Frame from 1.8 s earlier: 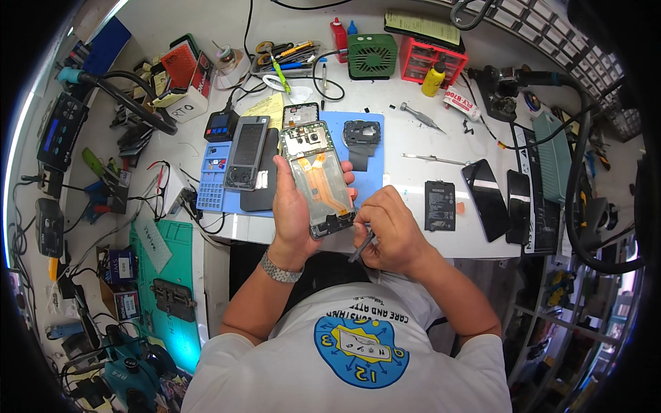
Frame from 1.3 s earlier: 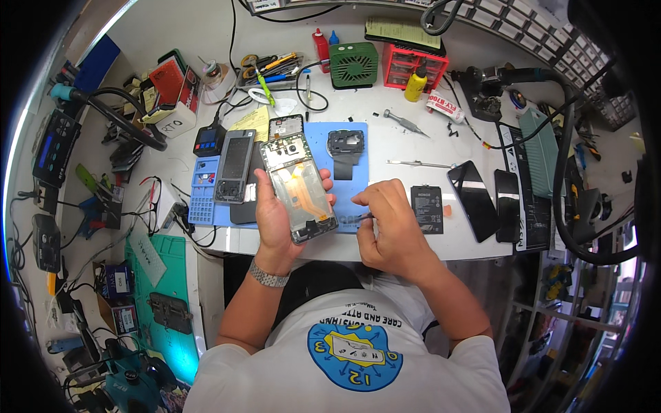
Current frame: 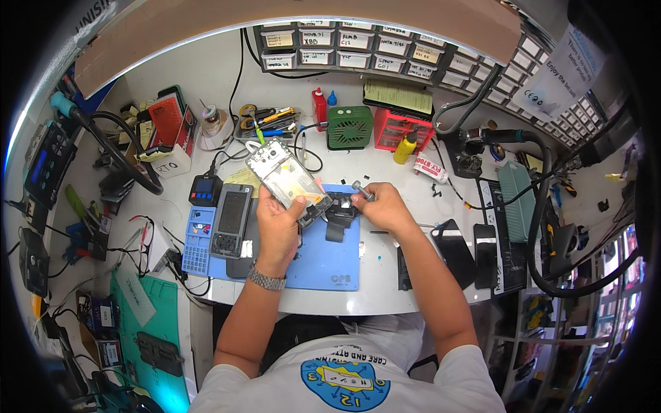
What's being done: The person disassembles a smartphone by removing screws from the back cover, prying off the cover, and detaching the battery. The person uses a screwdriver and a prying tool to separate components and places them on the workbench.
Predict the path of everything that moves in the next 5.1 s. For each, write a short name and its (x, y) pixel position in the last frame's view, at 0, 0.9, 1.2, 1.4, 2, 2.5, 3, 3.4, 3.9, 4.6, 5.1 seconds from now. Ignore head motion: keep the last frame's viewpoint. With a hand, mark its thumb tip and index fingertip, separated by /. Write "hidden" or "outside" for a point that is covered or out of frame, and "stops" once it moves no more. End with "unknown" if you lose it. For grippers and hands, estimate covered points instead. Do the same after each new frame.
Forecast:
gray precision screwdriver: (364, 192) (351, 197) (348, 201) (338, 210) (335, 209) (335, 212) (335, 211) (337, 210) (355, 192) (365, 187) (340, 203)
black motherboard cover with graphite flap: (340, 212) (352, 202) (360, 196) (367, 190) stops
right hand: (350, 199)/(359, 202) (338, 206)/(356, 172) (332, 210)/(349, 178) (336, 208)/(342, 185) (333, 218)/(335, 188) (333, 219)/(334, 192) (332, 216)/(337, 190) (329, 218)/(337, 189) (340, 207)/(365, 161) (351, 193)/(382, 162) (326, 213)/(346, 178)

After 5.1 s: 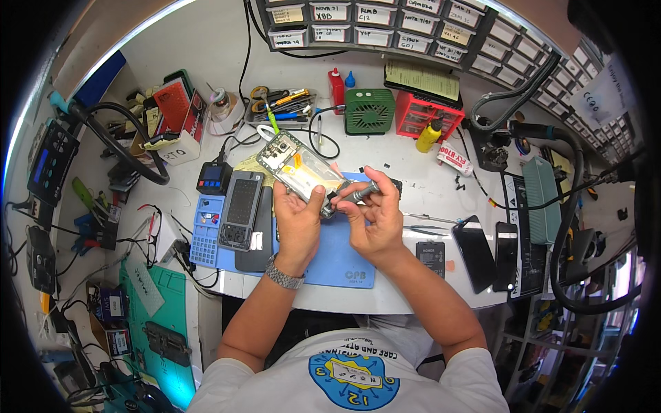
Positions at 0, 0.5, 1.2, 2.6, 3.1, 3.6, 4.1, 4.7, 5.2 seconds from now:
gray precision screwdriver: (357, 194) (353, 197) (344, 200) (355, 191) (368, 174) (347, 181) (341, 188) (351, 181) (373, 181)
left hand: (323, 187)/(302, 164) (321, 187)/(302, 167) (316, 190)/(291, 169) (317, 188)/(293, 171) (314, 187)/(292, 178) (320, 188)/(296, 174) (321, 189)/(295, 177) (315, 185)/(286, 169) (316, 184)/(292, 171)
right hand: (342, 204)/(365, 167) (338, 207)/(356, 173) (338, 210)/(343, 181) (340, 208)/(363, 160) (348, 205)/(343, 190) (338, 209)/(342, 202) (339, 213)/(341, 208) (342, 203)/(344, 198) (355, 187)/(382, 152)

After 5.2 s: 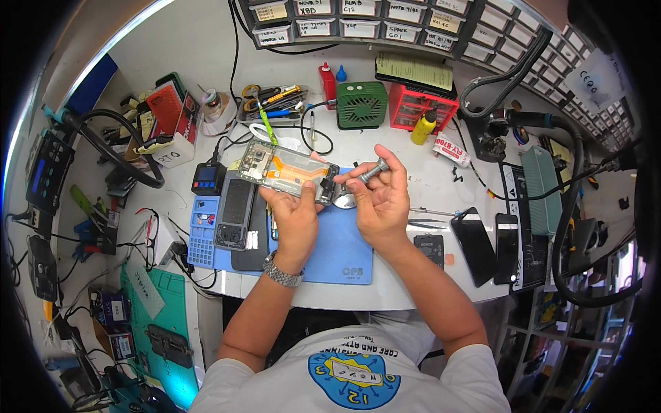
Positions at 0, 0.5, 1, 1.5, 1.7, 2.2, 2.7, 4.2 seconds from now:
gray precision screwdriver: (367, 176) (351, 185) (345, 187) (343, 186) (357, 177) (392, 159) (406, 148) (342, 185)
left hand: (310, 180)/(286, 168) (311, 179)/(287, 169) (310, 181)/(285, 169) (312, 180)/(284, 166) (310, 182)/(286, 169) (309, 182)/(274, 159) (318, 186)/(288, 156) (324, 186)/(292, 158)
right hand: (349, 183)/(375, 146) (346, 189)/(357, 157) (336, 199)/(345, 162) (335, 201)/(348, 153) (343, 195)/(368, 142) (371, 177)/(366, 167) (401, 170)/(395, 171) (338, 207)/(338, 201)

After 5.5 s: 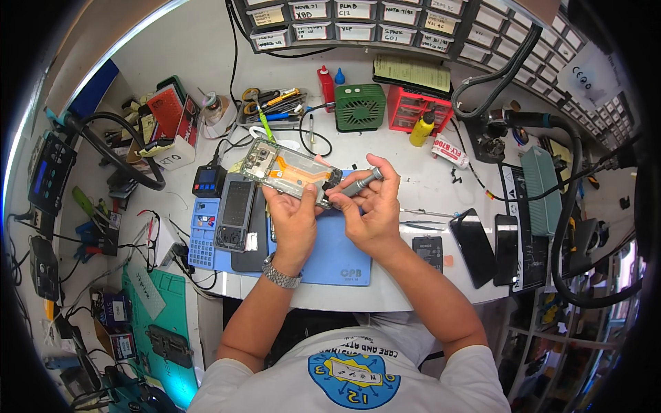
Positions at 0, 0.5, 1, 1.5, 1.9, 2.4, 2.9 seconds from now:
gray precision screwdriver: (357, 186) (360, 174) (343, 186) (329, 196) (330, 195) (365, 176) (356, 179)
right hand: (336, 197)/(368, 155) (338, 183)/(367, 146) (337, 199)/(356, 150) (332, 208)/(336, 163) (331, 208)/(336, 166) (347, 186)/(379, 150) (337, 190)/(364, 153)

